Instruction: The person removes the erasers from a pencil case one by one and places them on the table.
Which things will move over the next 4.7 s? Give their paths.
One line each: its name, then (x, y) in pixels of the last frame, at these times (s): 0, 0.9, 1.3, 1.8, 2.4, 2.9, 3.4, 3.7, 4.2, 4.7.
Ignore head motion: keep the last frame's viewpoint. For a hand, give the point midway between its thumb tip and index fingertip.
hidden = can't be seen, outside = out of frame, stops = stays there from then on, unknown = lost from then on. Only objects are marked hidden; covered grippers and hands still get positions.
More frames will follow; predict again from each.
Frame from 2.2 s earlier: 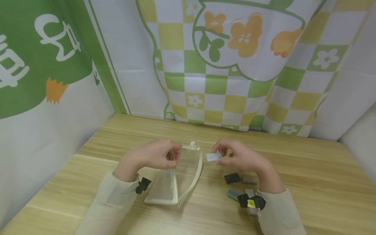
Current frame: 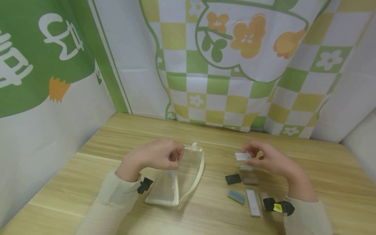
white rectangular eraser: (243, 157) (255, 161) (262, 160) (267, 165) (267, 169) (267, 171) stops
right hand: (237, 158) (249, 161) (256, 161) (260, 164) (259, 169) (259, 170) (261, 171) (260, 170) (260, 166) (254, 162)

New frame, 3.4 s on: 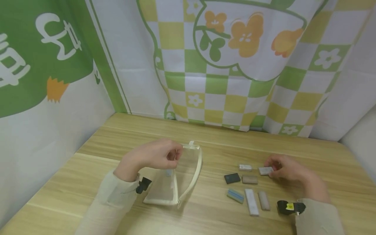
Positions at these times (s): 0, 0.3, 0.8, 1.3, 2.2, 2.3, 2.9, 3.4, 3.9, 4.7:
right hand: (260, 170) (259, 169) (259, 166) (253, 162) (223, 156) (219, 156) (200, 158) (189, 161) (180, 166) (175, 170)

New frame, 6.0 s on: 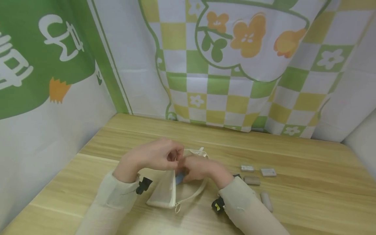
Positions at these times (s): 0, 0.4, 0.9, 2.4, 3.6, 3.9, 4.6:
light blue eraser: (179, 178) (180, 179) (180, 179) (184, 177) (194, 169) (198, 171) (209, 174)
right hand: (177, 176) (177, 178) (178, 178) (181, 175) (189, 170) (193, 171) (203, 173)

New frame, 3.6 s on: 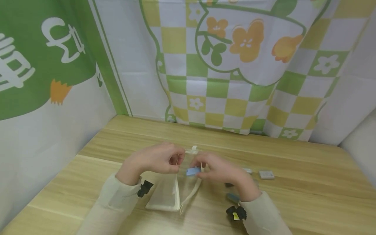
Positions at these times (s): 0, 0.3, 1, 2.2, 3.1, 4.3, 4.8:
light blue eraser: (193, 171) (197, 173) (208, 176) (231, 172) (248, 171) (268, 176) (268, 180)
right hand: (188, 171) (192, 172) (202, 175) (225, 172) (241, 172) (260, 176) (261, 180)

